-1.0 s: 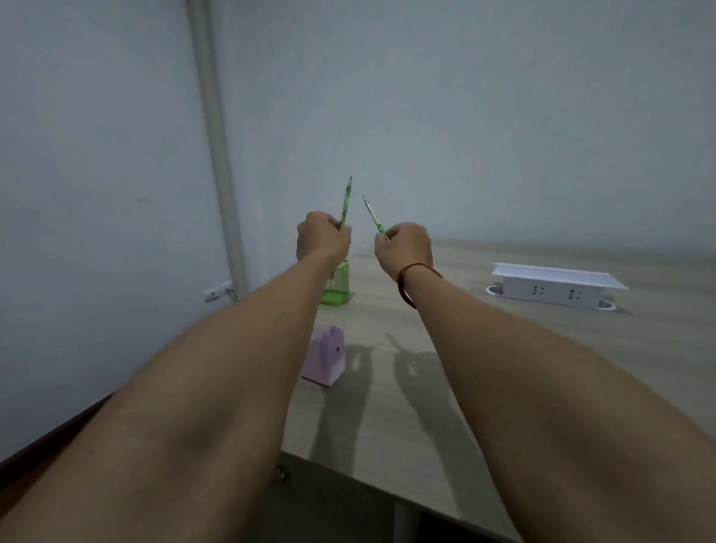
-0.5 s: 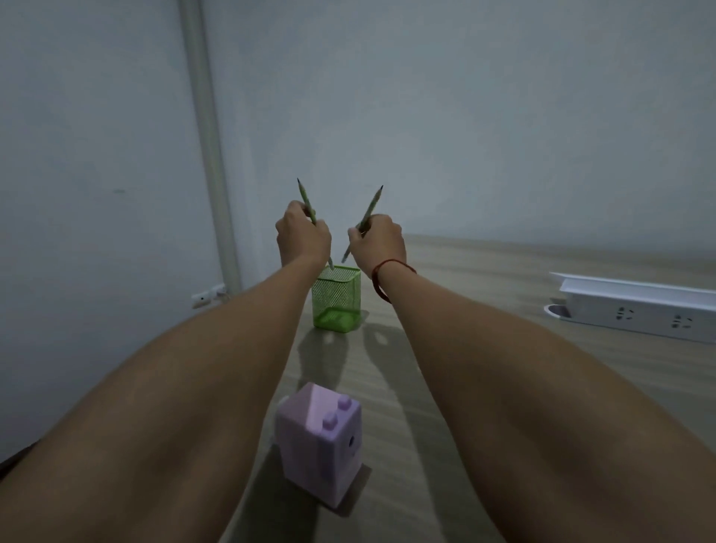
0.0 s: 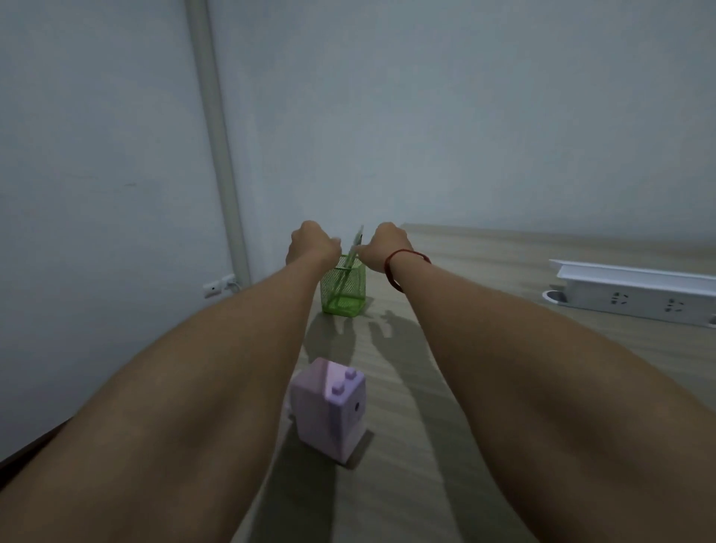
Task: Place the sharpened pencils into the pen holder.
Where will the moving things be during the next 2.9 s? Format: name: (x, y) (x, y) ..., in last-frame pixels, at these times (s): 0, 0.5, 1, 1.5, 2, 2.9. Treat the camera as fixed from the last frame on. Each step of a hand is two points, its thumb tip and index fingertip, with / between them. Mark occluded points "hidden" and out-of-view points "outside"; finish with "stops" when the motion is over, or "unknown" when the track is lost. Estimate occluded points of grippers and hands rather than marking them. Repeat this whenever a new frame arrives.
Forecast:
green patterned pencil: (338, 245) (354, 279) (354, 279) (354, 279) hidden hidden
green patterned pencil: (347, 266) (359, 274) (359, 274) (359, 274) hidden hidden
blue pencil: hidden outside outside (587, 446) (433, 280) (331, 258)
pink pencil: hidden hidden outside outside (536, 303) (355, 255)
left hand: (335, 236)/(318, 240) (519, 250)/(463, 253) outside/(659, 480) (636, 494)/(605, 447) (437, 244)/(416, 242) (331, 245)/(326, 245)
right hand: (361, 247)/(368, 253) (574, 237)/(585, 212) outside outside (520, 270)/(527, 270) (351, 234)/(357, 237)

